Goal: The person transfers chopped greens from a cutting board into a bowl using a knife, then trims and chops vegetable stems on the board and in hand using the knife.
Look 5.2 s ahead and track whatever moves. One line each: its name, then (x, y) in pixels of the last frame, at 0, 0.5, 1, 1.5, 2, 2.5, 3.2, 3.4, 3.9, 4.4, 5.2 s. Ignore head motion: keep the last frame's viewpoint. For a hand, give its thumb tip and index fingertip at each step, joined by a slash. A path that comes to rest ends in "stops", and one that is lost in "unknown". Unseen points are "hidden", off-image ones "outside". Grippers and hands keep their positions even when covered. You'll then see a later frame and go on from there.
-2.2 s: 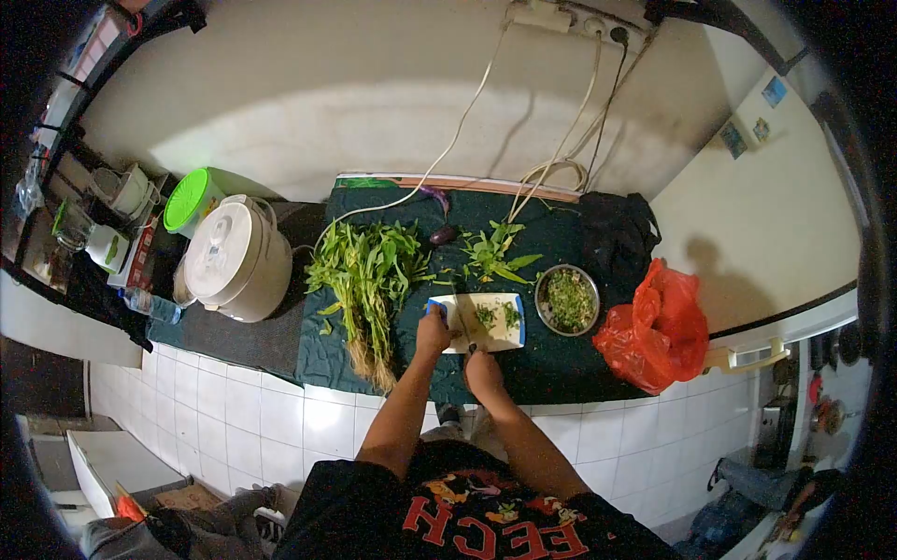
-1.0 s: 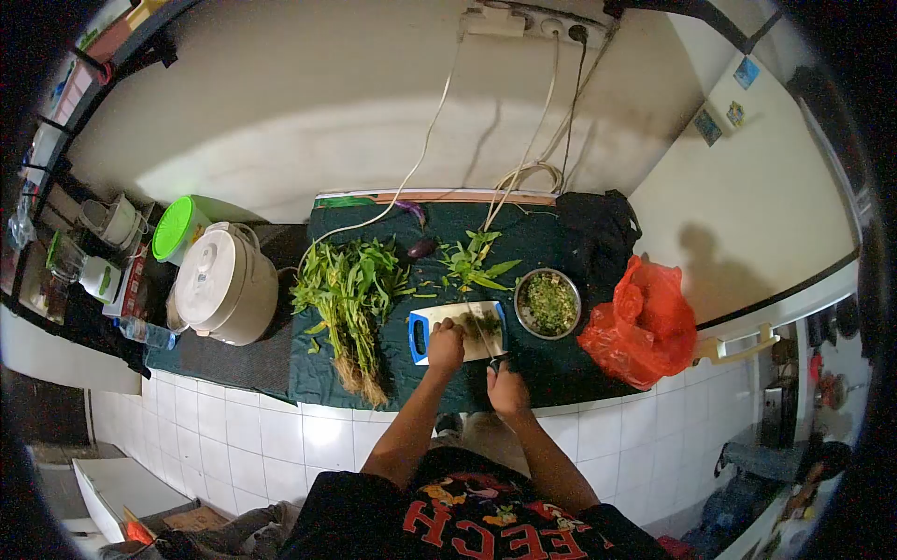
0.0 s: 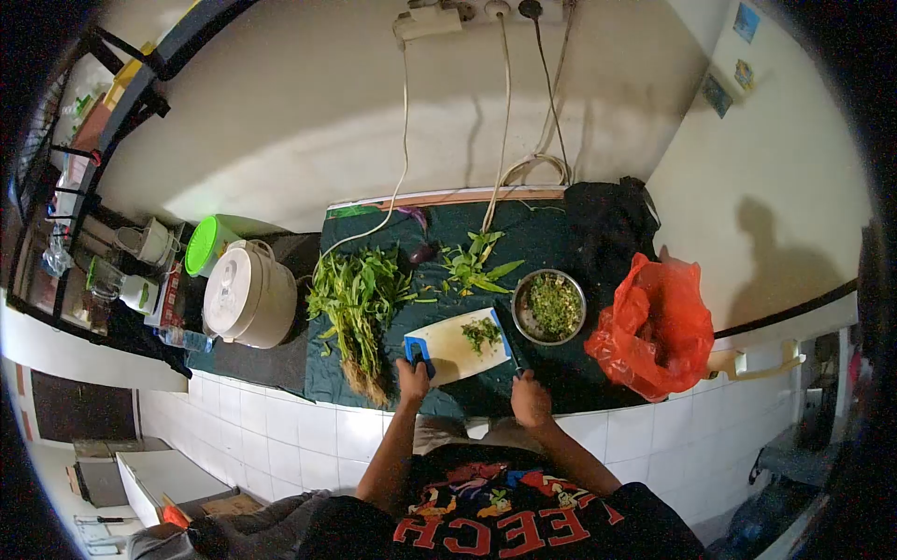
white cutting board with blue handle: (457, 347) (460, 338) (518, 329) (517, 325) (515, 327) (486, 342) (474, 345) stops
kitchen knife with black handle: (512, 344) (521, 340) (580, 336) (543, 346) (574, 336) (573, 335) (521, 362) (520, 375) (500, 375) (479, 352) (449, 373)
small heap of chopped greens: (481, 333) (488, 323) (588, 316) hidden hidden hidden hidden hidden hidden hidden hidden
green leaf with stem: (502, 270) (502, 270) (502, 270) (502, 270) (502, 270) (502, 270) (502, 270) (502, 270) (502, 270) (470, 303) (492, 325)
left hand: (420, 362)/(406, 355) (418, 357)/(415, 348) (482, 339)/(478, 329) (482, 343)/(477, 328) (486, 349)/(480, 335) (440, 353)/(439, 341) (441, 346)/(427, 325) (458, 312)/(461, 302) (482, 276)/(485, 272) (461, 313)/(464, 305) (482, 348)/(492, 338)
right hand: (515, 379)/(527, 382) (526, 373)/(539, 375) (550, 361)/(562, 362) (538, 371)/(549, 374) (563, 363)/(572, 366) (571, 373)/(576, 373) (543, 395)/(555, 392) (539, 405)/(551, 400) (524, 411)/(536, 405) (505, 373)/(514, 361) (499, 323)/(502, 318)

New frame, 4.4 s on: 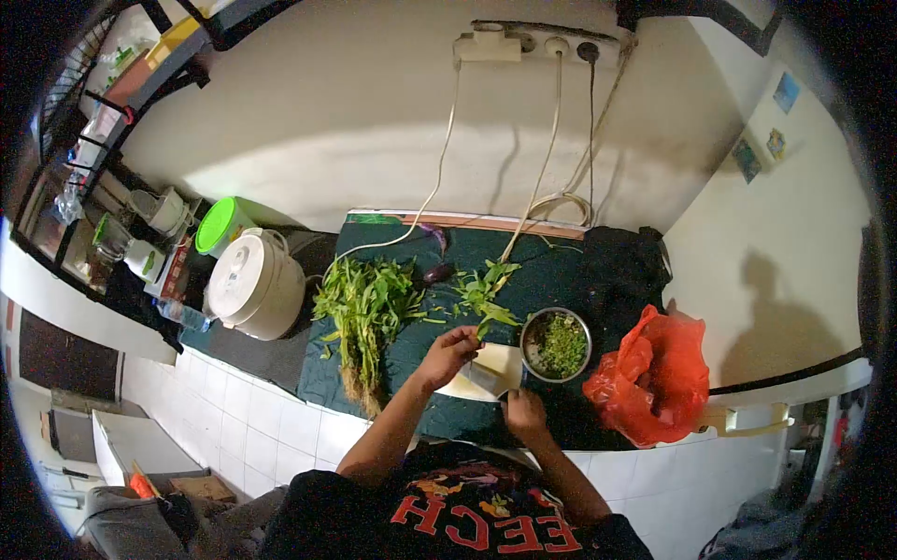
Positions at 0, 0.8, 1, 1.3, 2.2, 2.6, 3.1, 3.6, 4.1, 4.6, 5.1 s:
kitchen knife with black handle: (486, 381) (464, 407) stops
green leaf with stem: (482, 332) (502, 356) (497, 369) (494, 372) (493, 384) (487, 401) (485, 402) (494, 389) stops
left hand: (473, 340)/(477, 333) (490, 378)/(501, 370) (489, 376)/(499, 377) (486, 378)/(497, 375) (482, 388)/(490, 386) (482, 404)/(490, 389) (478, 407)/(484, 393) (486, 406)/(487, 390) (480, 392)/(480, 369) (475, 387)/(478, 381) (479, 394)/(483, 384)
right hand: (503, 403)/(514, 393) (509, 356)/(512, 351) (511, 370)/(512, 359) (508, 379)/(506, 371) (512, 395)/(506, 380) (505, 408)/(488, 395) (499, 410)/(493, 405) (504, 399)/(505, 391) (509, 388)/(517, 369) (511, 392)/(508, 387) (510, 400)/(514, 389)

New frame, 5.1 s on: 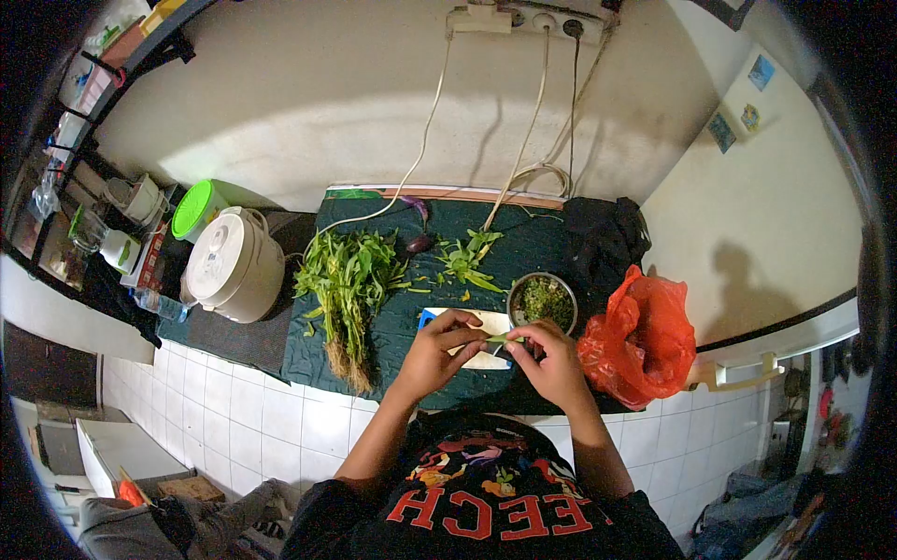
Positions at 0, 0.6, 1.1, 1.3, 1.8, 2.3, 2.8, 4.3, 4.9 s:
green leaf with stem: (499, 339) (494, 346) (488, 351) (497, 349) (500, 344) (503, 341) (507, 341) (467, 357) (463, 352)
left hand: (481, 345)/(484, 334) (478, 348)/(481, 340) (473, 348)/(478, 343) (472, 354)/(483, 347) (482, 344)/(485, 337) (486, 340)/(492, 337) (497, 349)/(494, 336) (462, 360)/(465, 356) (456, 353)/(459, 344)
right hand: (513, 348)/(516, 338) (511, 343)/(517, 334) (506, 350)/(503, 342) (514, 352)/(506, 343) (518, 350)/(515, 340) (520, 340)/(522, 336) (523, 339)/(519, 332) (481, 366)/(488, 362) (479, 356)/(477, 349)

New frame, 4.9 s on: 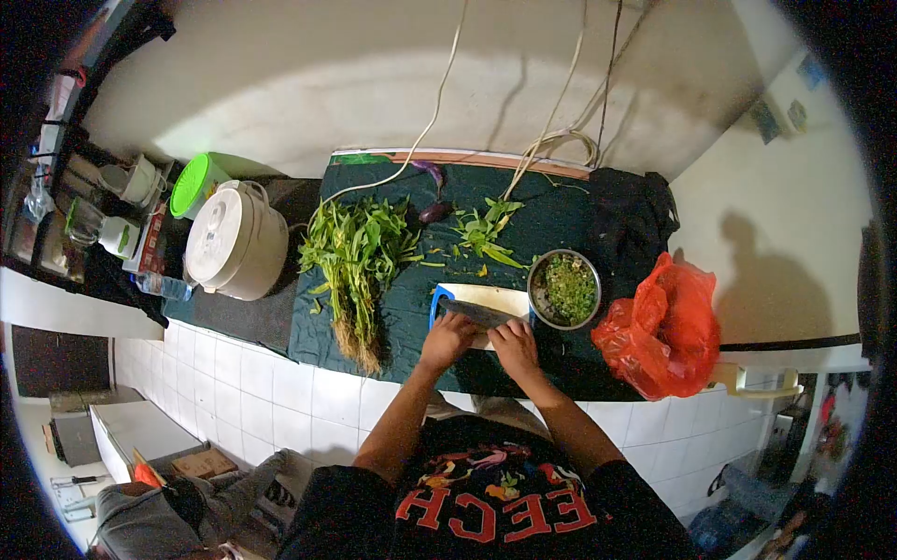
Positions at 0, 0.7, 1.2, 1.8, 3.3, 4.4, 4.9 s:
left hand: (471, 337)/(475, 327) (483, 346)/(490, 337) (493, 334)/(495, 326) (484, 338)/(488, 332) (478, 328)/(483, 323) (475, 334)/(479, 329) (474, 330)/(475, 326)
right hand: (496, 341)/(494, 333) (506, 340)/(507, 325) (532, 357)/(543, 345) (504, 371)/(518, 371) (496, 369)/(507, 372) (493, 359)/(507, 361) (490, 363)/(503, 365)

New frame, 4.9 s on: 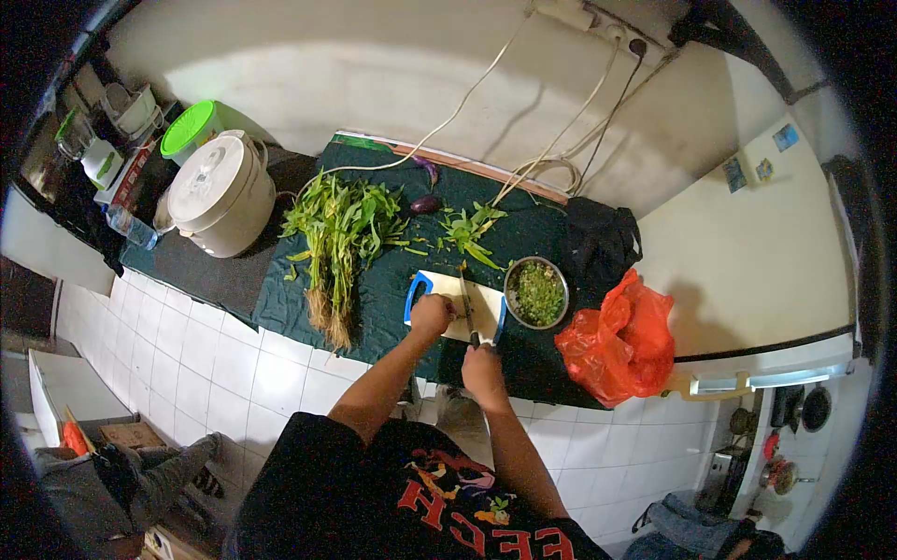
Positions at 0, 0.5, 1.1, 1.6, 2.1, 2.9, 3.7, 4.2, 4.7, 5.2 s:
kitchen knife with black handle: (468, 309) (465, 317) (464, 311) (462, 307) (460, 310) (458, 313) (454, 312) (451, 320) (449, 311) (447, 304)
left hand: (452, 316)/(452, 313) (447, 321)/(450, 316) (446, 322)/(451, 316) (445, 312)/(444, 310) (441, 324)/(446, 317) (440, 322)/(444, 316) (442, 321)/(444, 315) (441, 320)/(441, 316) (432, 327)/(436, 321) (433, 319)/(436, 314)
right hand: (467, 345)/(478, 350) (464, 357)/(476, 360) (465, 346)/(476, 351) (462, 341)/(473, 346) (459, 347)/(470, 353) (454, 348)/(466, 354) (451, 345)/(462, 350) (447, 353)/(456, 359) (448, 347)/(459, 352) (444, 339)/(455, 344)

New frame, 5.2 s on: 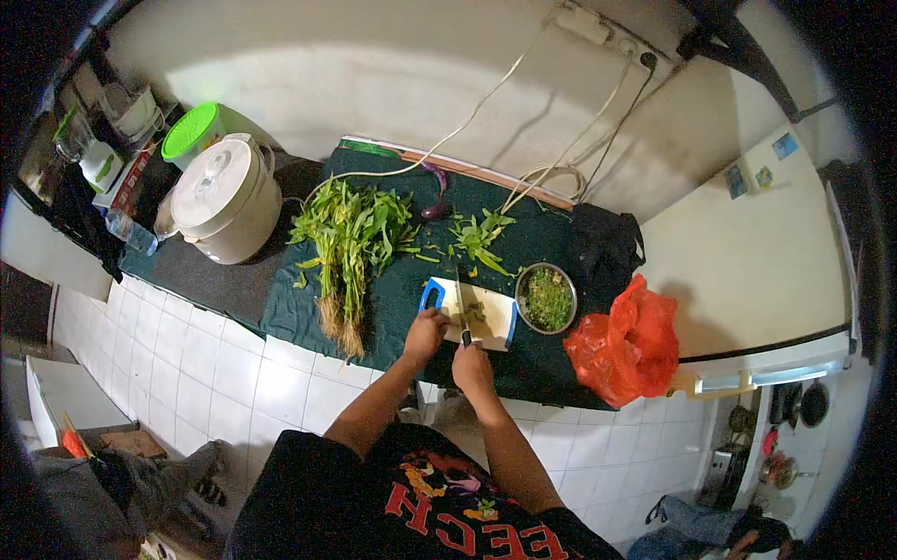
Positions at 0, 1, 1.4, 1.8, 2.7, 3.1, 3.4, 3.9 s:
left hand: (448, 325)/(450, 321) (435, 335)/(439, 325) (435, 335)/(440, 328) (444, 328)/(449, 322) (443, 325)/(445, 320) (443, 322)/(415, 276) (446, 324)/(407, 270) (446, 323)/(406, 270)
right hand: (460, 345)/(470, 350) (452, 350)/(461, 357) (470, 360)/(478, 367) (477, 348)/(485, 356) (470, 348)/(477, 360) (467, 345)/(474, 356) (465, 340)/(473, 351) (457, 350)/(466, 357)

